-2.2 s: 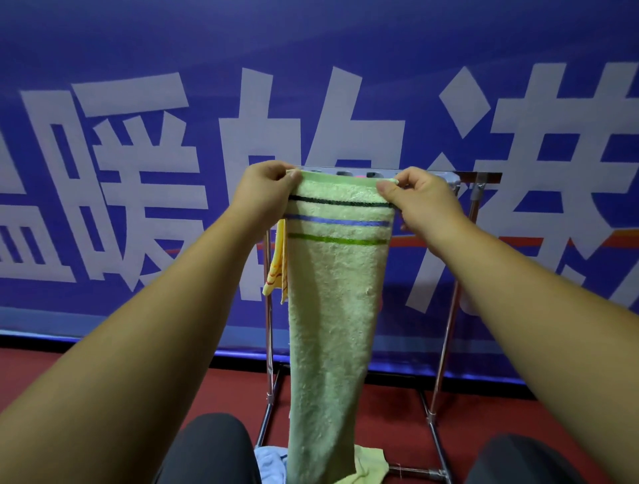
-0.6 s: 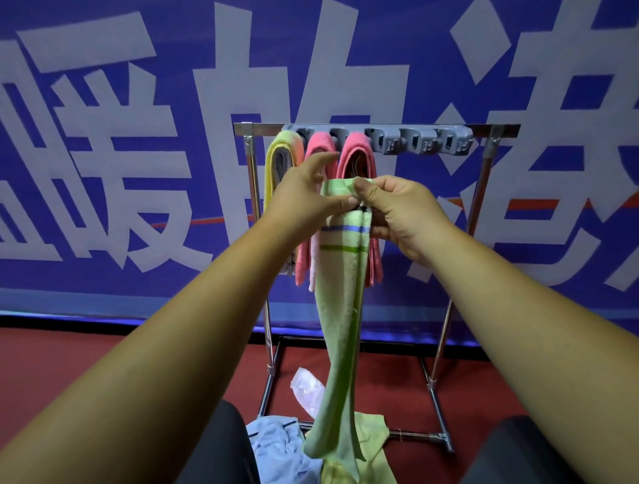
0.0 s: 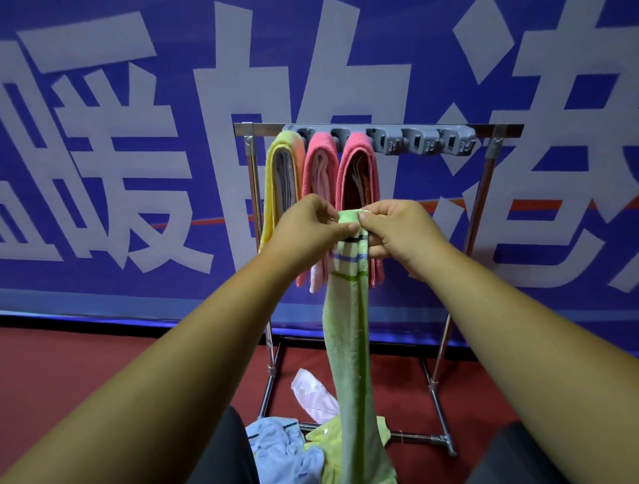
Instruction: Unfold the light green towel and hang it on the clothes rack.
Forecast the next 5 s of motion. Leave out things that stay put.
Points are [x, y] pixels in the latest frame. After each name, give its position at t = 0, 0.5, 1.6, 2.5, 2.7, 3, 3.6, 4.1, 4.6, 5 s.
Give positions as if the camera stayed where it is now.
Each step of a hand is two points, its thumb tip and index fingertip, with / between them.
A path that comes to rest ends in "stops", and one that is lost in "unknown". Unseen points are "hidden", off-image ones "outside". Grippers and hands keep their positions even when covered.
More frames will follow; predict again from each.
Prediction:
light green striped towel: [348, 344] [344, 321] [333, 323] [341, 289] [341, 290] [334, 300] [341, 292] [340, 288] [341, 297] [348, 314]
left hand: [359, 226]/[336, 220] [309, 216]/[321, 189] [305, 177]/[309, 167] [308, 150]/[295, 147] [309, 151]/[298, 158] [329, 148]/[318, 159] [343, 158]/[339, 146] [354, 156]/[333, 160] [344, 181]/[352, 193] [324, 225]/[328, 232]
right hand: [361, 216]/[355, 220] [375, 200]/[371, 206] [385, 182]/[386, 185] [382, 148]/[380, 154] [376, 142]/[378, 147] [350, 145]/[356, 151] [343, 145]/[348, 152] [359, 135]/[354, 142] [369, 180]/[350, 202] [359, 257]/[340, 270]

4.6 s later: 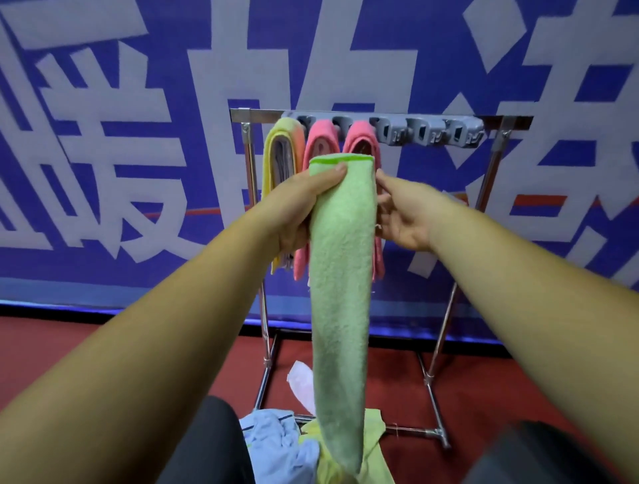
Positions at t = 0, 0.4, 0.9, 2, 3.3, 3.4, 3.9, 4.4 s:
light green striped towel: [341, 294] [347, 310] [355, 345] [348, 319] [394, 216] [394, 211] [429, 191] [405, 207]
left hand: [347, 172]/[356, 185] [324, 218]/[329, 225] [342, 262]/[346, 283] [319, 328]/[319, 327] [378, 155]/[378, 146] [392, 149]/[387, 144] [392, 130]/[398, 128] [392, 142]/[388, 132]
right hand: [373, 171]/[352, 195] [360, 252]/[341, 266] [356, 318]/[350, 316] [359, 343]/[352, 330] [431, 157]/[423, 168] [434, 144]/[428, 155] [446, 132]/[439, 138] [434, 144]/[428, 149]

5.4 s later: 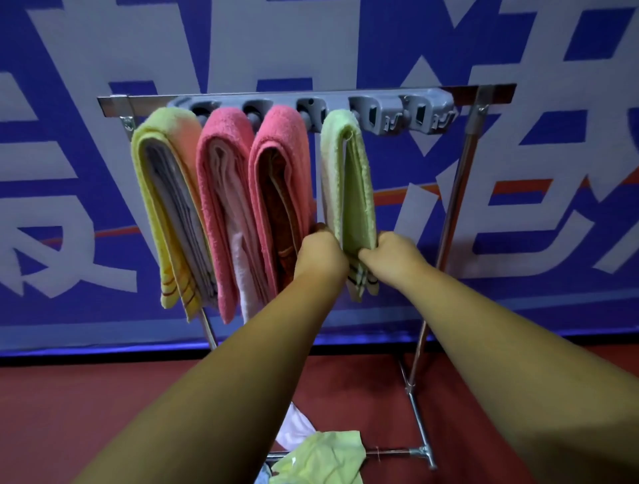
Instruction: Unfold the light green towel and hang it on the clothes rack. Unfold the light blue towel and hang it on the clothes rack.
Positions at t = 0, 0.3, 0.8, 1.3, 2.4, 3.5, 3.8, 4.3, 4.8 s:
light green striped towel: [347, 190] [345, 254] hidden hidden hidden hidden hidden hidden hidden
plain light blue towel: [263, 475] [263, 475] [263, 475] [263, 475] outside [254, 459] [235, 453] outside [138, 453]
left hand: [332, 251]/[328, 239] [338, 292]/[334, 292] [308, 405]/[309, 418] outside [287, 469]/[287, 461] [243, 365]/[233, 383] [238, 289]/[228, 314] [211, 261]/[214, 244] [194, 108]/[181, 146]
right hand: [361, 250]/[361, 256] [356, 296]/[358, 294] [340, 393]/[338, 397] outside [288, 481]/[281, 468] [312, 330]/[304, 312] [289, 325]/[297, 330] [266, 253]/[268, 251] [157, 149]/[224, 192]

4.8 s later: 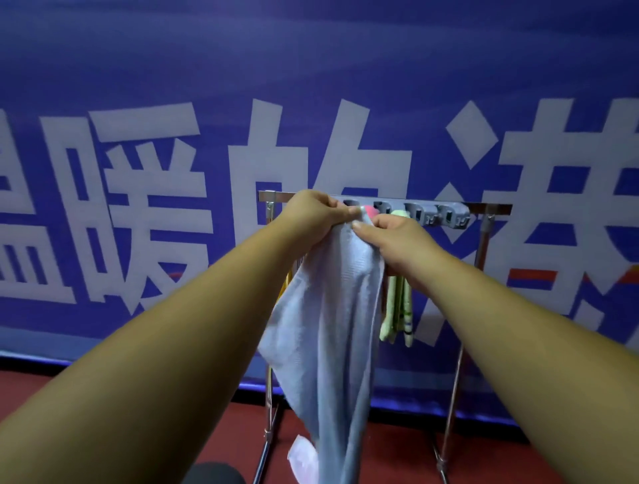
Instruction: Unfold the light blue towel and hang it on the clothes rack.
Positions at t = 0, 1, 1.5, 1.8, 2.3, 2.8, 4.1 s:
plain light blue towel: [329, 334] [346, 325] [355, 326] [325, 326] [344, 325] [383, 325] [354, 331]
left hand: [362, 210]/[347, 222] [295, 226]/[282, 239] [298, 212]/[306, 213] [323, 202]/[334, 203] [309, 238]/[328, 237] [328, 221]/[312, 225] [318, 183]/[316, 186]
right hand: [351, 222]/[361, 241] [447, 167]/[438, 175] [372, 178]/[366, 188] [351, 185]/[333, 192] [362, 186]/[358, 187] [393, 197]/[392, 193] [404, 200]/[402, 188]

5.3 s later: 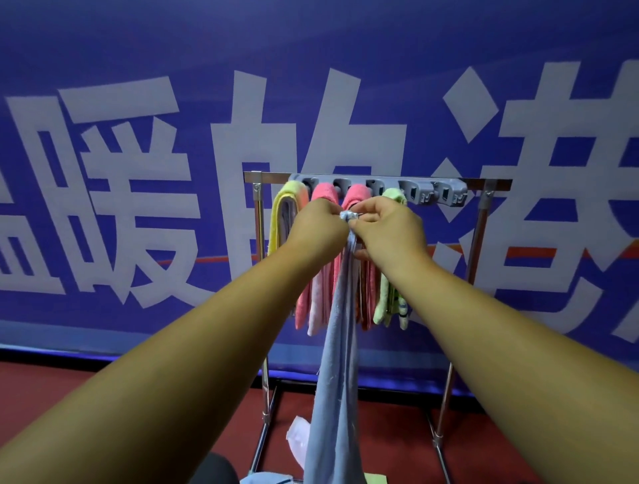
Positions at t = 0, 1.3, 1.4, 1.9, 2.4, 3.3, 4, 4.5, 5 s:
plain light blue towel: [337, 359] [356, 333] [355, 333] [351, 321] [347, 331] [345, 395] [345, 375] [335, 426] [345, 374]
left hand: [337, 226]/[345, 218] [350, 203]/[353, 209] [337, 199]/[337, 202] [321, 205]/[321, 208] [341, 225]/[347, 240] [334, 419]/[340, 418] [322, 383]/[322, 382] [332, 382]/[332, 372] [311, 390]/[312, 384]
right hand: [352, 219]/[350, 213] [392, 187]/[347, 217] [389, 200]/[334, 228] [342, 274]/[341, 264] [344, 296]/[341, 284] [350, 376]/[353, 369] [366, 394]/[357, 378] [358, 388]/[350, 380] [368, 380]/[358, 371]

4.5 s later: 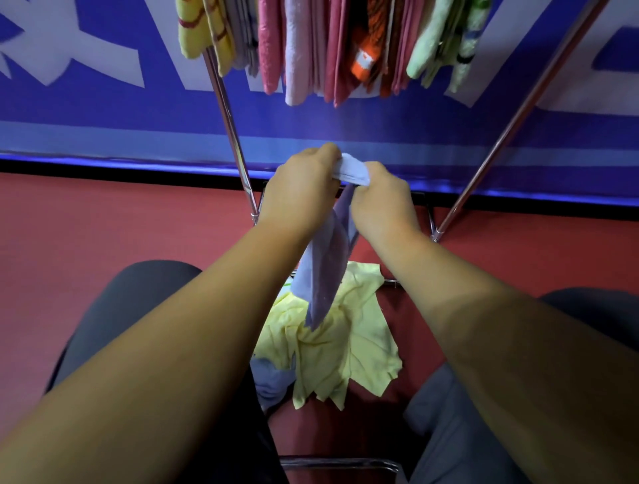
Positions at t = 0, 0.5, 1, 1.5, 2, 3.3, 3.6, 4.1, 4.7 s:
plain light blue towel: [332, 234] [348, 168] [386, 106] outside outside outside outside outside outside
left hand: [328, 179]/[328, 165] [296, 191]/[299, 184] [330, 126]/[321, 126] [315, 117]/[297, 118] [443, 3]/outside unknown
right hand: [368, 187]/[355, 177] [386, 175]/[370, 163] [432, 127]/[408, 93] outside unknown

